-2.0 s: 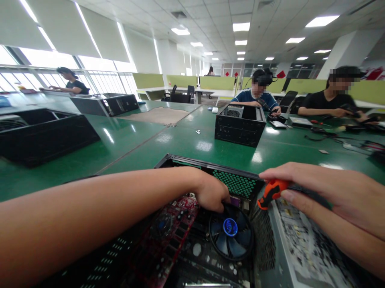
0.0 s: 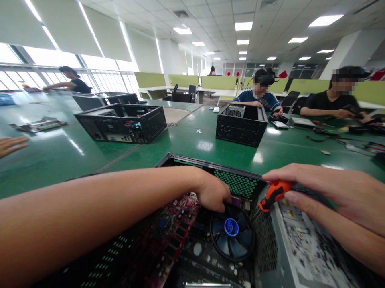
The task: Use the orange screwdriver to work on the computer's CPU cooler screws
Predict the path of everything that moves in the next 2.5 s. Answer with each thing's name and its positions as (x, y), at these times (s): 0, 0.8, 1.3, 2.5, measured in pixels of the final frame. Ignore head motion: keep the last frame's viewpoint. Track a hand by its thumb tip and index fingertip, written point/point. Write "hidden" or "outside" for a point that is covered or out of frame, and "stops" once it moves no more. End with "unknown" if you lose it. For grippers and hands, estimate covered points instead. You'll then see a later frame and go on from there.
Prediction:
orange and black screwdriver: (273, 195) (270, 193) (269, 197) (269, 244)
right hand: (275, 213)/(258, 183) (277, 212)/(257, 185) (277, 190)/(249, 193) (302, 257)/(279, 222)

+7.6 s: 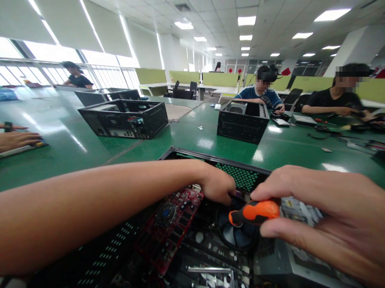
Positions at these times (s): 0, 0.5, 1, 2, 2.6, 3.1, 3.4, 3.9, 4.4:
orange and black screwdriver: (253, 213) (250, 210) (281, 174) (270, 177) (273, 177) (270, 177) (269, 177) (270, 178) (278, 215)
left hand: (228, 205)/(222, 208) (225, 203)/(221, 209) (219, 202)/(224, 209) (221, 198)/(228, 204) (221, 199)/(227, 205) (220, 200)/(227, 205) (218, 201)/(228, 207) (218, 200)/(227, 207) (218, 204)/(222, 211)
right hand: (247, 227)/(233, 202) (255, 215)/(242, 209) (292, 181)/(269, 165) (280, 171)/(257, 171) (281, 180)/(263, 167) (276, 170)/(256, 169) (266, 184)/(251, 163) (267, 174)/(260, 175) (271, 221)/(250, 185)

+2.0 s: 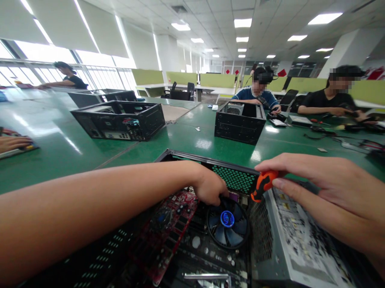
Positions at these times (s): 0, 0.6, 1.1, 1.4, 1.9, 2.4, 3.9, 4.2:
orange and black screwdriver: (262, 185) (266, 183) (262, 184) (262, 184) (262, 185) (270, 225) (265, 224) (261, 224)
left hand: (216, 204)/(223, 209) (215, 204)/(222, 210) (214, 206)/(222, 210) (212, 207)/(223, 213) (212, 206)/(222, 213) (212, 210)/(217, 218) (217, 206)/(217, 213) (219, 206)/(214, 211)
right hand: (272, 178)/(249, 178) (273, 187)/(256, 173) (268, 177)/(249, 175) (258, 192)/(243, 169) (259, 182)/(252, 182) (263, 232)/(242, 192) (257, 243)/(243, 215) (259, 247)/(247, 221)

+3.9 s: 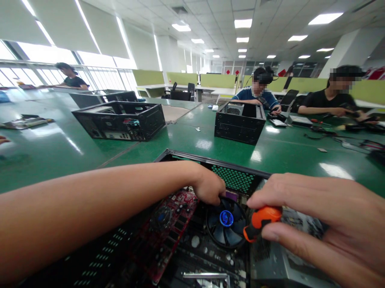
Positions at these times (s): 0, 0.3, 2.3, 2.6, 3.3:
orange and black screwdriver: (259, 222) (256, 221) (242, 216) stops
right hand: (251, 240)/(238, 213) (253, 244)/(242, 218) (236, 243)/(226, 210) (233, 245)/(222, 212) (233, 246)/(219, 215)

